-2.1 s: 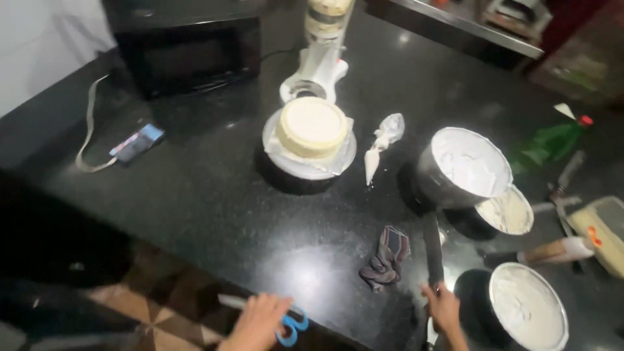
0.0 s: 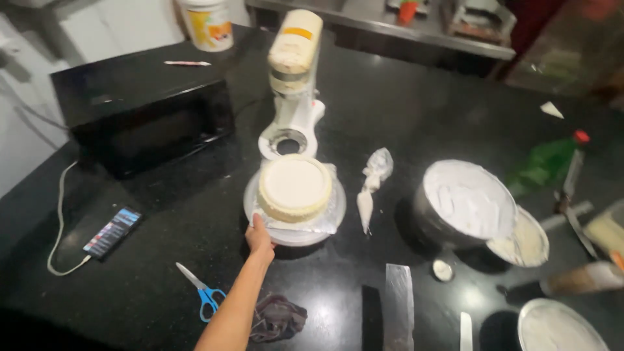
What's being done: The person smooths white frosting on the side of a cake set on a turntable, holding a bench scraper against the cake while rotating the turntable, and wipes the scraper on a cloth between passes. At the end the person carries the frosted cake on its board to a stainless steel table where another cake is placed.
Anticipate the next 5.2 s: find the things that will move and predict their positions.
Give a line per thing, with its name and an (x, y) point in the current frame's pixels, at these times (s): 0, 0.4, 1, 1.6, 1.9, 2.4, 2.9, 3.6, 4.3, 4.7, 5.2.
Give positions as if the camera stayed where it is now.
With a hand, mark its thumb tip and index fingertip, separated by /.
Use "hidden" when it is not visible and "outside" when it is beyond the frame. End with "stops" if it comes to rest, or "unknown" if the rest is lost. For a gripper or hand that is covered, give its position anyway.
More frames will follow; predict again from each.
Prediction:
wide-bladed knife with wooden handle: hidden (417, 336) (402, 321) (402, 316) (404, 314) (399, 320) (403, 320) (396, 327) (404, 339) (405, 327) (406, 332)
round white cake turntable: (294, 206) (327, 276) (352, 304) (360, 301) (355, 301) (362, 301) (365, 300) stops
frosted round cake on square foil board: (294, 190) (331, 258) (363, 291) (364, 287) (357, 288) (363, 291) (366, 293) (368, 296) (369, 295) (375, 292) (373, 293)
left hand: (256, 215)/(264, 216) (273, 270)/(280, 268) (290, 288)/(296, 287) (299, 341)/(309, 342) (296, 350)/outside outside outside outside outside outside outside

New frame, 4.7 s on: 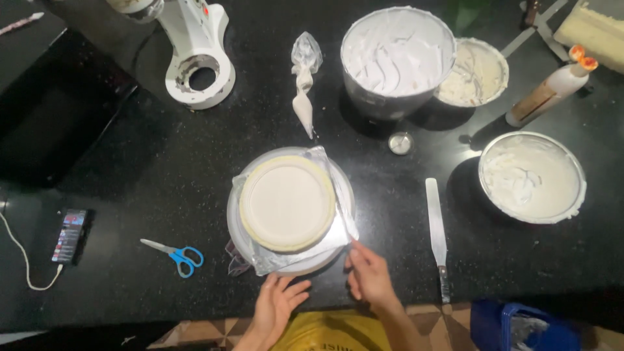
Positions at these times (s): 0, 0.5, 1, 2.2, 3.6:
wide-bladed knife with wooden handle: (347, 216) (348, 221) (342, 222) (345, 225) (340, 230)

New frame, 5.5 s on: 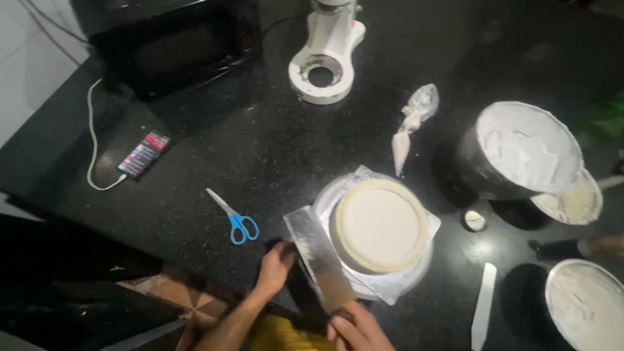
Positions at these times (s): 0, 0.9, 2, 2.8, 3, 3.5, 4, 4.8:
wide-bladed knife with wooden handle: (322, 265) (439, 283) (427, 274) (432, 274) (431, 273) (432, 273) (427, 273) (423, 274)
round white cake turntable: (372, 237) (372, 237) (390, 233) (393, 231) (394, 232) stops
frosted round cake on square foil board: (380, 226) (380, 226) (393, 230) (399, 229) (399, 229) (401, 228) stops
dark grey-purple cloth: (291, 255) (270, 243) (282, 247) stops
left hand: (301, 268)/(301, 252) (282, 232)/(280, 222) (313, 271)/(329, 281) (317, 275)/(329, 279) (319, 280)/(332, 286) (318, 279)/(328, 281) (325, 285)/(335, 287) (323, 281)/(332, 282)
right hand: (342, 319)/(334, 310) (421, 331)/(410, 321) (423, 305)/(405, 301) (426, 304)/(407, 301) (426, 303)/(406, 300) (425, 303)/(405, 301) (423, 304)/(404, 300) (419, 303)/(400, 299)

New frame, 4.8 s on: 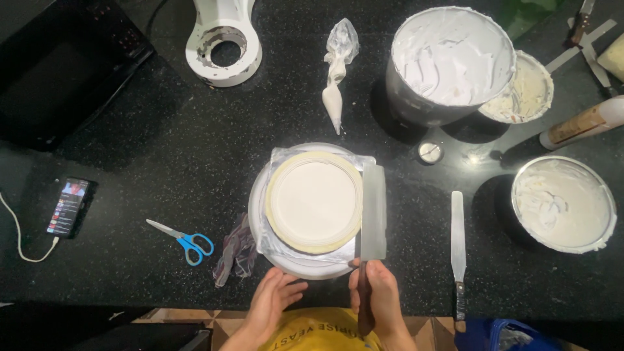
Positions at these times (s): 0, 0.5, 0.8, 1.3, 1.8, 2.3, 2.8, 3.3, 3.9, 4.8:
wide-bladed knife with wooden handle: (372, 231) (374, 229) (371, 229) (375, 227) (380, 225) (395, 231) (374, 243) (375, 244) (375, 241) (378, 240)
left hand: (280, 274)/(292, 270) (288, 280)/(298, 272) (287, 280)/(299, 274) (282, 277)/(294, 271) (284, 276)/(294, 272) (282, 272)/(293, 267) (271, 266)/(281, 262) (269, 264)/(279, 259) (259, 263)/(270, 256) (260, 261)/(271, 256)
right hand: (375, 262)/(358, 264) (374, 261)/(357, 264) (373, 262)/(356, 265) (375, 260)/(357, 266) (376, 261)/(360, 263) (383, 271)/(383, 252) (372, 279)/(379, 250) (371, 280)/(378, 249) (370, 279)/(376, 248) (372, 275)/(376, 247)

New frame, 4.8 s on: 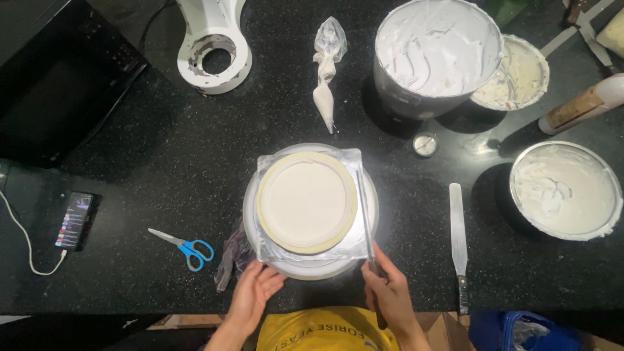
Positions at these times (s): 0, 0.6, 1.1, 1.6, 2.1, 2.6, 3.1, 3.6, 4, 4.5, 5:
wide-bladed knife with wooden handle: (368, 236) (365, 235) (368, 235) (369, 233) (370, 235) (368, 235) (405, 220) stops
dark grey-purple cloth: (233, 257) (233, 257) (233, 257) (233, 257) (233, 257) (233, 257) (231, 251) (322, 309) (350, 307) (350, 308) (338, 301)
left hand: (255, 263)/(266, 257) (259, 263)/(273, 259) (254, 261)/(265, 257) (248, 257)/(261, 252) (247, 258)/(258, 251) (248, 258)/(259, 252) (244, 257)/(258, 258) (295, 310)/(295, 306) (313, 319)/(314, 303) (341, 307)/(349, 294) (315, 314)/(315, 304)
right hand: (364, 271)/(369, 243) (365, 272)/(370, 243) (367, 272)/(372, 243) (367, 272)/(373, 241) (369, 274)/(375, 244) (368, 276)/(372, 245) (405, 257)/(410, 234) (372, 278)/(369, 258) (401, 297)/(396, 295) (356, 328)/(364, 300) (371, 306)/(371, 309)

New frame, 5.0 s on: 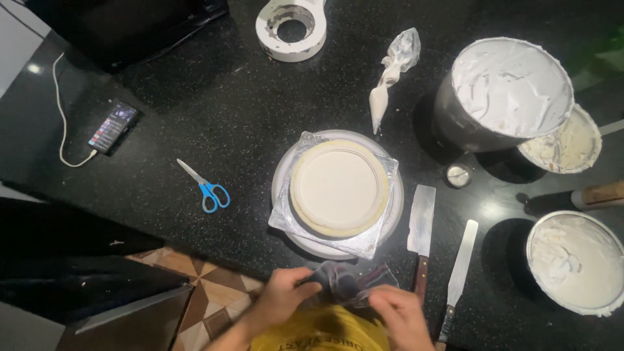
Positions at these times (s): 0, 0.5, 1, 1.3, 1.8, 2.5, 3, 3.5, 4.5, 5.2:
dark grey-purple cloth: (349, 283) (341, 286) (347, 280) (320, 308) (319, 268) (352, 282) (356, 275) (367, 282) (368, 279) (351, 301)
left hand: (320, 289)/(321, 281) (320, 303)/(322, 277) (314, 324)/(322, 292) (299, 289)/(298, 292) (298, 240)/(309, 249) (282, 209)/(293, 214) (278, 196)/(286, 201) (298, 238)/(305, 231) (301, 239)/(311, 236) (321, 277)/(328, 271)
right hand: (371, 302)/(369, 304) (348, 305)/(352, 302) (333, 309)/(340, 311) (334, 345)/(334, 341) (330, 277)/(327, 267) (372, 276)/(368, 264) (363, 274)/(360, 264) (397, 259)/(396, 251) (405, 254)/(403, 244) (368, 344)/(367, 331)

